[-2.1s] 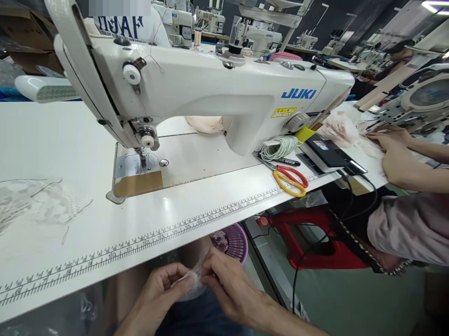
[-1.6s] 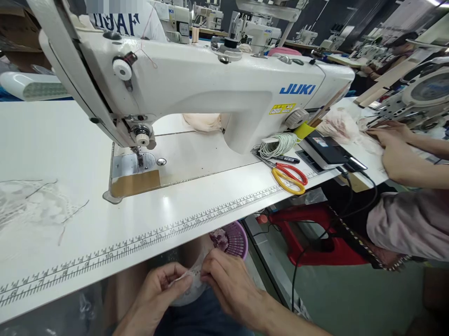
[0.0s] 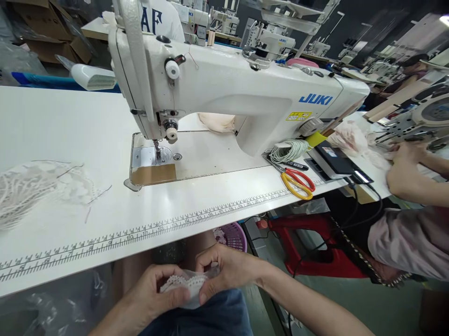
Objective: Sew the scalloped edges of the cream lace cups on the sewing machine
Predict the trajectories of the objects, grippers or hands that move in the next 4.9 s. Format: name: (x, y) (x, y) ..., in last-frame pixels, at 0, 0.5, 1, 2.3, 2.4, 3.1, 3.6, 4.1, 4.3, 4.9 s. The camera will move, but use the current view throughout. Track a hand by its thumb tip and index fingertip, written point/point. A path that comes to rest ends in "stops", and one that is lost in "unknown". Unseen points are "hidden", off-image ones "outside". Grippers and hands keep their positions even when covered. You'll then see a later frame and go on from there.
cream lace cup: (187, 288) (188, 291) (186, 295) (127, 219) (122, 213) (149, 181) (148, 166) (146, 153) (145, 152) (143, 165)
left hand: (191, 289)/(191, 289) (192, 296)/(185, 297) (194, 293)/(186, 286) unknown
right hand: (203, 320)/(202, 290) (200, 307)/(200, 291) (200, 311)/(200, 294) unknown

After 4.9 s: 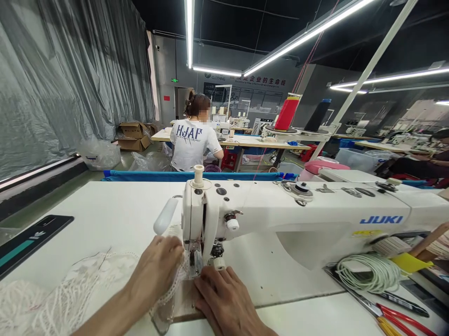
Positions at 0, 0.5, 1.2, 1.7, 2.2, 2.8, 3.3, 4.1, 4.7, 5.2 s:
cream lace cup: (174, 285) (170, 293) hidden hidden hidden hidden hidden hidden hidden hidden
left hand: (178, 251)/(183, 262) (170, 257)/(159, 270) unknown

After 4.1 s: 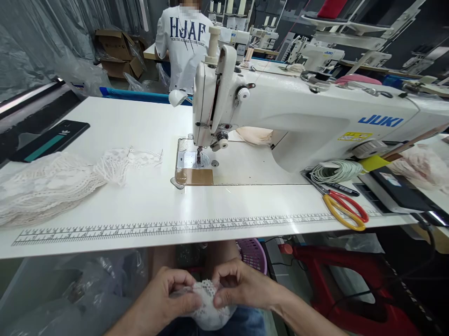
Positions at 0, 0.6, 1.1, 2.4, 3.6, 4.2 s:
cream lace cup: (208, 304) (208, 320) (207, 329) (213, 291) (209, 296) (202, 281)
left hand: (206, 298)/(200, 301) (211, 309)/(203, 313) (208, 323)/(206, 315) (207, 280)/(198, 289) (210, 285)/(205, 295) (198, 269)/(194, 281)
right hand: (213, 310)/(215, 296) (207, 282)/(209, 289) (253, 286)/(239, 286) (229, 308)/(226, 296) (210, 303)/(214, 292) (198, 284)/(212, 276)

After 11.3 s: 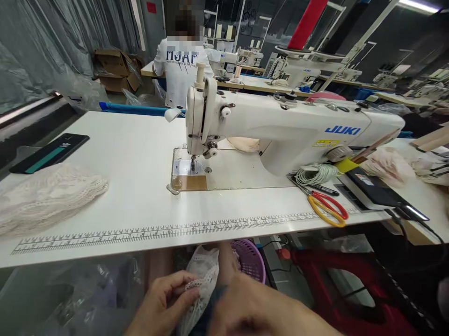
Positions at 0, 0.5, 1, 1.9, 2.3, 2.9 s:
cream lace cup: (199, 283) (197, 305) (191, 303) (187, 303) (182, 298) (186, 301)
left hand: (201, 289)/(206, 291) (184, 285)/(191, 281) (194, 286)/(192, 299) (183, 290)/(181, 307) (183, 309)/(184, 301) (183, 299)/(177, 310)

